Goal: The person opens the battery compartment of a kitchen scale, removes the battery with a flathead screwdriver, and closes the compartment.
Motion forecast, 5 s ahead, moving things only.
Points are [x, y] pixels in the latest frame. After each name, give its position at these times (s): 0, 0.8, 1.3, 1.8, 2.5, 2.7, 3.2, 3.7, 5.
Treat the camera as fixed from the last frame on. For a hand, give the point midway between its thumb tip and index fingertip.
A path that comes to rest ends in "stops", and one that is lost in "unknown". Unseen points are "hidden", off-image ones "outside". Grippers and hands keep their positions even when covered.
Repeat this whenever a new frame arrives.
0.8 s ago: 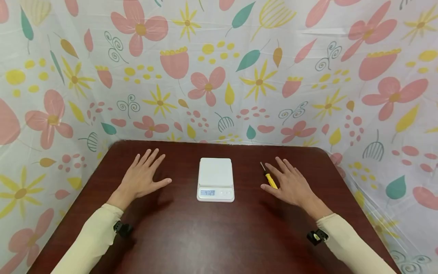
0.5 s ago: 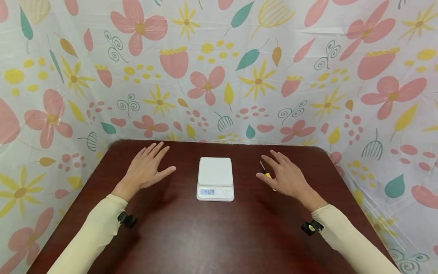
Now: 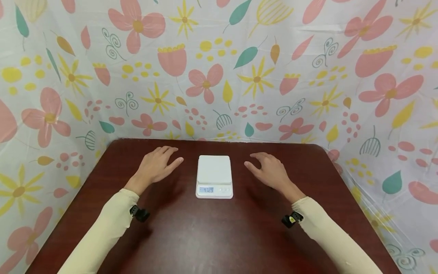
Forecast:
white digital kitchen scale: [214, 177] [214, 177] [214, 177] [214, 176] [214, 176] [214, 176] [213, 176] [213, 175] [216, 163]
left hand: [187, 155] [198, 164] [204, 168] [208, 170] [207, 169] [207, 169] [207, 167] [206, 166] [208, 160]
right hand: [255, 160] [239, 166] [237, 171] [236, 173] [237, 172] [237, 172] [237, 172] [237, 171] [241, 162]

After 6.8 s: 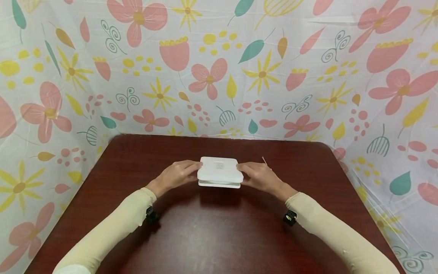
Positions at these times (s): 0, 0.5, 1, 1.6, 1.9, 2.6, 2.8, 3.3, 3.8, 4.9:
white digital kitchen scale: [220, 171] [218, 176] [218, 178] [219, 180] [218, 180] stops
left hand: [207, 173] [206, 174] [207, 176] [209, 178] [207, 176] [206, 177] [206, 179] [205, 178] [198, 170] [215, 158]
right hand: [244, 174] [244, 178] [244, 178] [244, 180] [244, 180] [244, 183] [244, 184] [244, 184] [251, 183] [246, 201]

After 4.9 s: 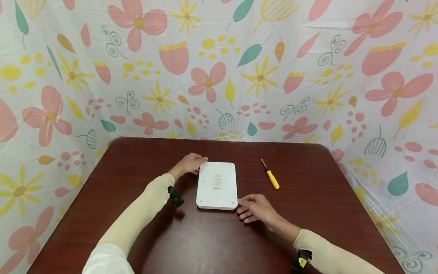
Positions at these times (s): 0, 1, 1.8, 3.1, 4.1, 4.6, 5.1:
white digital kitchen scale: [217, 185] [217, 185] [220, 179] [217, 175] [216, 179] stops
left hand: [214, 161] [213, 162] [205, 162] [201, 187] [202, 191] [195, 178] [197, 173]
right hand: [245, 202] [241, 205] [250, 189] [244, 161] [242, 163] [248, 162] [245, 166]

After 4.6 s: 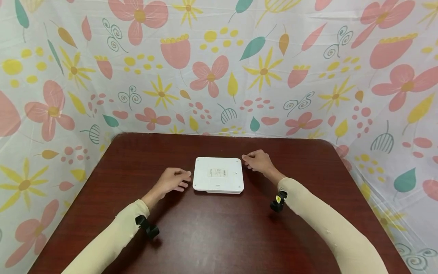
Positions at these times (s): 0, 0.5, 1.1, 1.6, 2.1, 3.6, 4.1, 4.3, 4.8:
small white battery cover: [218, 182] [218, 182] [218, 182] [218, 182] [216, 182] [222, 171] [258, 153] [271, 150] [289, 154]
right hand: [250, 158] [247, 162] [232, 175] [224, 183] [224, 185] [232, 168] [269, 150] [283, 148] [302, 151]

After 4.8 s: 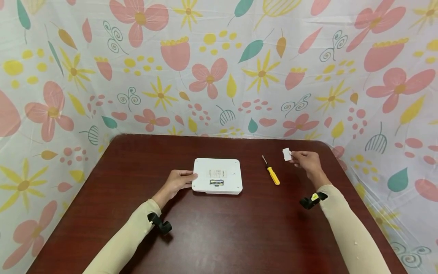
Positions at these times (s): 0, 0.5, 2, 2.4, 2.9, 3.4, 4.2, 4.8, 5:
yellow-handled screwdriver: [271, 171] [271, 171] [271, 171] [271, 171] [271, 168] [257, 165] [236, 173] [231, 174] [229, 175]
small white battery cover: [287, 155] [288, 163] hidden hidden hidden hidden [285, 163] stops
right hand: [299, 152] [300, 161] [276, 170] [276, 173] [278, 171] [265, 168] [248, 175] [244, 174] [241, 173]

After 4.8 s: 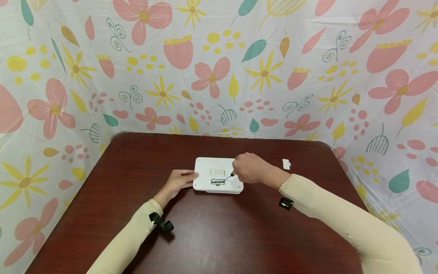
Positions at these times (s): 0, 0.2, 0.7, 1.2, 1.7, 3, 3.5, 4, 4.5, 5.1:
yellow-handled screwdriver: [233, 174] [231, 174] [225, 180] [232, 174] [236, 174] [242, 175] [242, 177] [242, 177] [243, 177] [247, 170]
right hand: [245, 174] [242, 172] [236, 173] [243, 172] [246, 174] [249, 175] [250, 177] [250, 178] [251, 177] [255, 172]

